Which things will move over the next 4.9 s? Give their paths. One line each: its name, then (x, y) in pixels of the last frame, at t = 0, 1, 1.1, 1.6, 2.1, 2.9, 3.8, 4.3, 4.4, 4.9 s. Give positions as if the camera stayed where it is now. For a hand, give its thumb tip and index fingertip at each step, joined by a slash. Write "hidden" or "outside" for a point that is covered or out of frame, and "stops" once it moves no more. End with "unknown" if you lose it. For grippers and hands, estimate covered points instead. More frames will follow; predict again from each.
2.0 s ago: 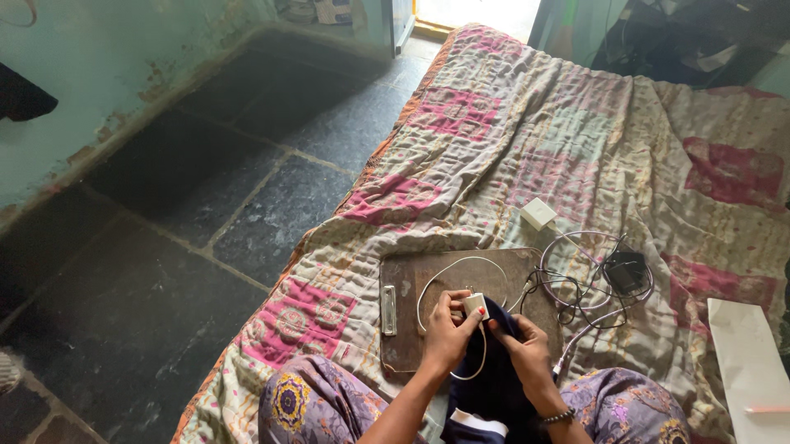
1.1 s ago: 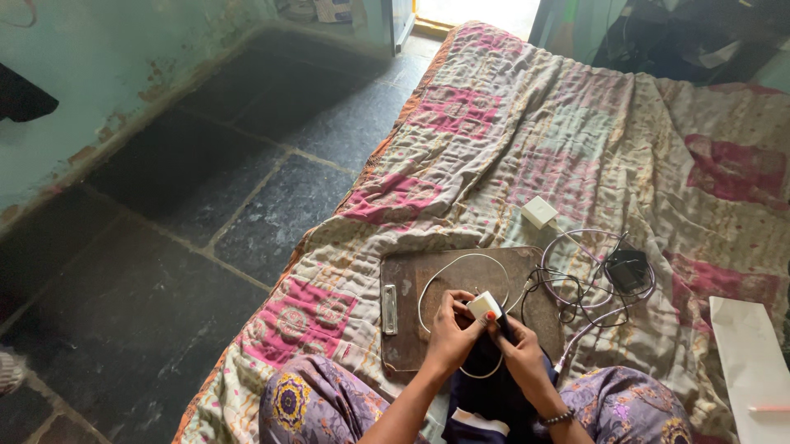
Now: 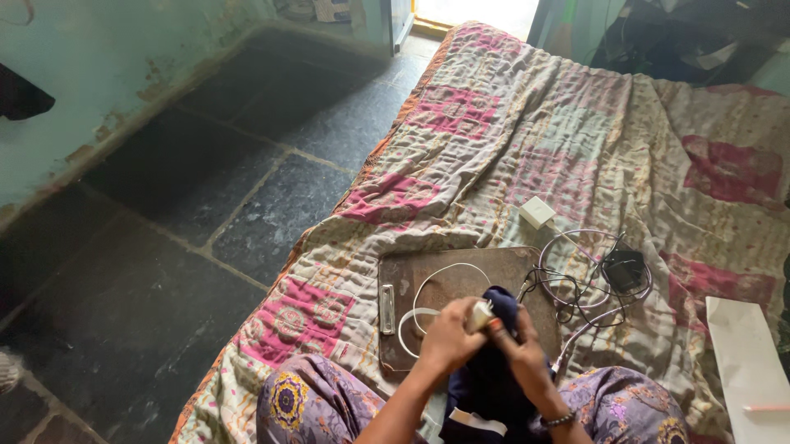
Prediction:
left hand: (484, 330)/(477, 301) (490, 336)/(480, 309) (481, 340)/(481, 312) (477, 341)/(481, 311) (489, 334)/(477, 316) (484, 315)/(487, 320) (499, 327)/(491, 300) (490, 318)/(477, 289) (486, 322)/(479, 283) (479, 337)/(494, 295)
right hand: (495, 325)/(495, 304) (513, 308)/(493, 310) (498, 318)/(493, 310) (497, 324)/(495, 312) (496, 324)/(492, 310) (485, 333)/(482, 317) (509, 315)/(496, 316) (505, 313)/(496, 308) (490, 321)/(489, 306) (493, 331)/(496, 305)

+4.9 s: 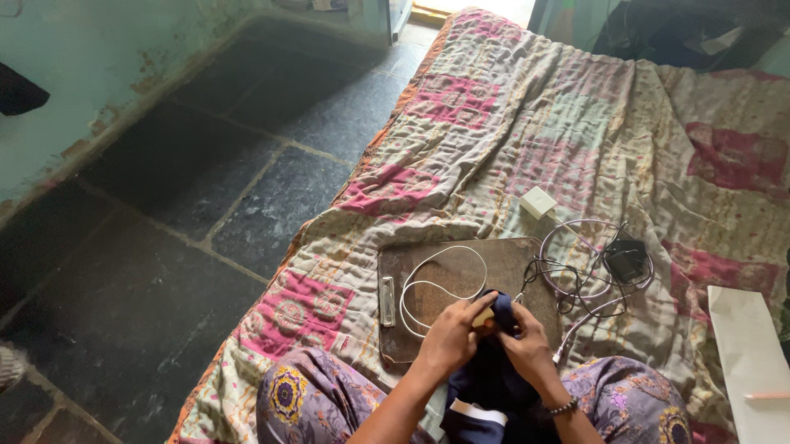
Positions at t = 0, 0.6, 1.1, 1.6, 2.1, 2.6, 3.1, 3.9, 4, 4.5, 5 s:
white charger with cable: (483, 317) (482, 309) (486, 317) (478, 296) (477, 301) (438, 279) (457, 279) (461, 295) (457, 292) (363, 270) (376, 284)
left hand: (479, 334)/(493, 291) (468, 327)/(476, 279) (472, 331)/(483, 284) (484, 301)/(480, 288) (489, 312)/(473, 292) (447, 280)/(440, 273) (470, 300)/(476, 302) (478, 298)/(485, 296) (467, 291)/(475, 290) (384, 262)/(387, 253) (476, 298)/(483, 300)
right hand: (492, 327)/(496, 301) (508, 307)/(496, 304) (498, 316)/(496, 309) (520, 305)/(510, 299) (494, 319)/(481, 304) (475, 327)/(466, 337) (477, 326)/(466, 328) (485, 322)/(475, 324) (483, 321)/(474, 325) (484, 331)/(480, 341) (492, 318)/(480, 321)

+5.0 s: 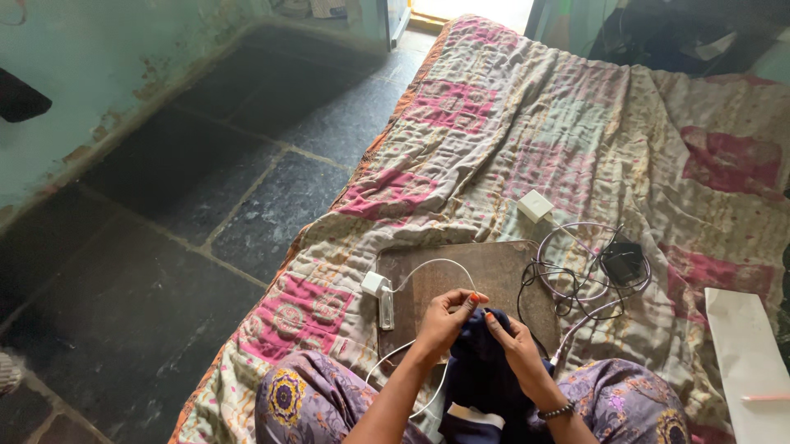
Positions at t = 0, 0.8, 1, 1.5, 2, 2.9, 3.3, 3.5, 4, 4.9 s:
left hand: (475, 299)/(482, 301) (463, 290)/(468, 285) (414, 265)/(416, 256) (480, 301)/(483, 294) (432, 282)/(440, 271) (465, 294)/(471, 289) (412, 271)/(423, 261) (466, 296)/(476, 294) (478, 306)/(481, 305) (478, 305)/(477, 302)
right hand: (491, 319)/(479, 322) (486, 324)/(474, 327) (483, 326)/(474, 335) (485, 324)/(475, 329) (480, 329)/(471, 333) (483, 325)/(474, 327) (481, 328)/(472, 335) (485, 323)/(476, 327) (485, 323)/(476, 321) (509, 309)/(491, 314)

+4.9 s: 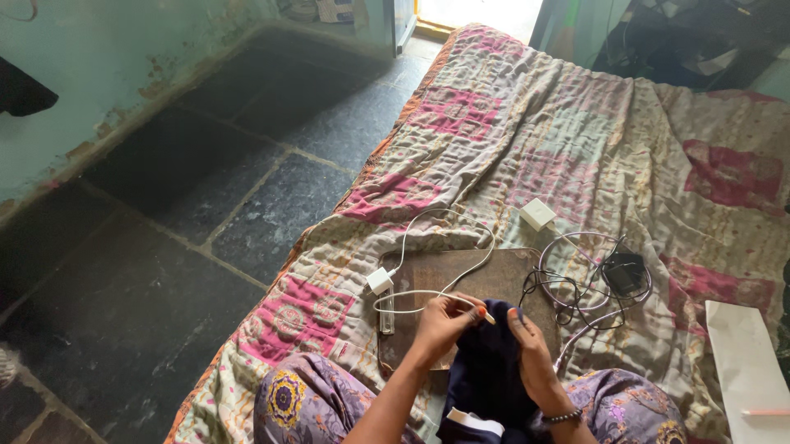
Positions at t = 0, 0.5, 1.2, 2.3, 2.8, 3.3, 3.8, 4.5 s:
white charger with cable: (379, 281) (379, 280) (381, 281) (383, 278) (384, 274) (391, 279) (460, 309) (480, 320)
left hand: (482, 308)/(481, 305) (485, 313)/(484, 307) (481, 308)/(481, 305) (466, 351)/(448, 354) (413, 286)/(392, 257) (404, 288)/(388, 272) (462, 306)/(463, 295) (475, 312)/(470, 309)
right hand: (513, 312)/(494, 318) (491, 327)/(480, 320) (502, 318)/(490, 317) (543, 304)/(536, 306) (546, 305)/(539, 305) (549, 306)/(541, 306) (483, 332)/(481, 314) (483, 338)/(487, 310)

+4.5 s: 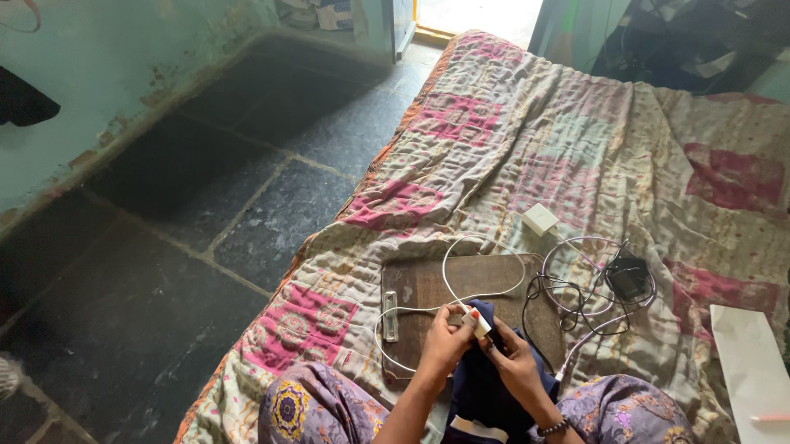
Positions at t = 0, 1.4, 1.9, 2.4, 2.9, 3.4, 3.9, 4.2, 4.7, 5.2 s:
white charger with cable: (478, 324) (480, 314) (472, 309) (483, 322) (475, 309) (482, 314) (472, 310) (478, 316) (494, 315) (494, 324)
left hand: (472, 317)/(468, 313) (475, 313)/(464, 307) (467, 309)/(458, 303) (481, 325)/(475, 307) (471, 309)/(462, 299) (479, 316)/(468, 304) (466, 302)/(463, 301) (468, 304)/(470, 313) (481, 313)/(475, 329) (494, 340)/(490, 316)
right hand: (482, 343)/(485, 315) (495, 327)/(489, 322) (523, 319)/(507, 322) (499, 325)/(490, 335) (512, 317)/(502, 322) (501, 324)/(491, 327) (520, 316)/(509, 319) (487, 332)/(486, 319) (510, 320)/(512, 313) (508, 329)/(507, 316)

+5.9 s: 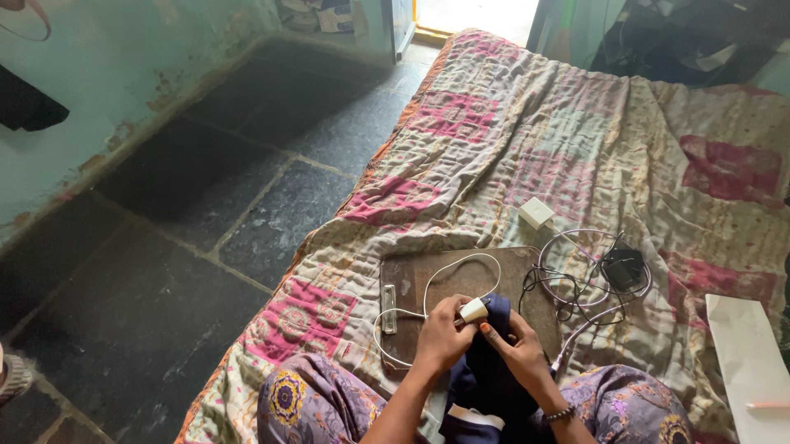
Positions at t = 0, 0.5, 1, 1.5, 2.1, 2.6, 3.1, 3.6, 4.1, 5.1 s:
white charger with cable: (473, 311) (480, 321) (475, 313) (481, 320) (480, 326) (476, 322) (462, 306) (463, 304) (424, 294) (421, 275)
left hand: (473, 322)/(471, 303) (479, 338)/(478, 312) (479, 324)/(473, 312) (472, 308)/(484, 331) (471, 305)/(482, 336) (489, 316)/(478, 310) (473, 304)/(462, 295) (473, 306)/(464, 302) (436, 295)/(415, 294) (436, 291)/(406, 278)
right hand: (483, 329)/(484, 313) (493, 330)/(495, 316) (494, 320)/(492, 312) (490, 332)/(490, 310) (477, 347)/(485, 313) (476, 344)/(485, 317) (484, 332)/(471, 336) (478, 332)/(467, 336) (478, 332)/(470, 343) (475, 339)/(471, 346)

